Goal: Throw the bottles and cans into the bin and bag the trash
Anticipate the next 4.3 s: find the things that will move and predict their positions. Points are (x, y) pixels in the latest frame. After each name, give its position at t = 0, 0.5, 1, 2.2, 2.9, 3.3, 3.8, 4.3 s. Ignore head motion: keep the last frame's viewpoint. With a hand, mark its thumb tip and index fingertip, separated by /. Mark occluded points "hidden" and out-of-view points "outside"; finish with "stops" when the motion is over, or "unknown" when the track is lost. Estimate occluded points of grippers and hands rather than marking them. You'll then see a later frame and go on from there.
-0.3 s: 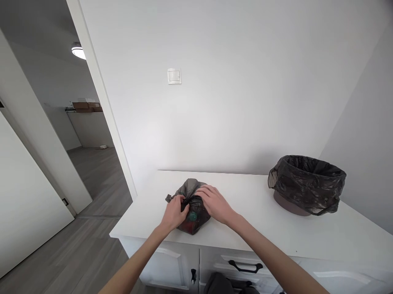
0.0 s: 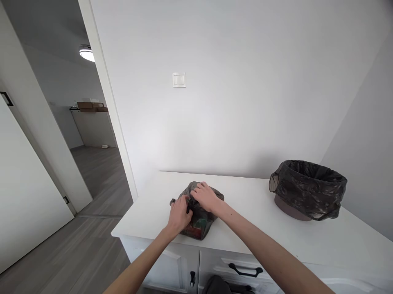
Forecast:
translucent gray plastic bag of trash: (200, 212) (212, 209) (213, 211) (217, 204) (208, 214) (211, 215) (214, 213) (214, 213)
red soda can: hidden hidden hidden hidden hidden hidden (197, 218) (188, 199)
left hand: (187, 211)/(189, 201) (187, 202)/(190, 199) (205, 196)/(203, 190) (190, 200)/(192, 191) (188, 231)/(187, 232) (186, 220)/(199, 217) (189, 215)/(200, 213) (191, 207)/(191, 193)
right hand: (201, 199)/(193, 197) (226, 185)/(221, 178) (223, 194)/(217, 190) (210, 210)/(196, 203) (218, 236)/(209, 234) (231, 234)/(218, 226) (268, 221)/(262, 214) (270, 223)/(265, 218)

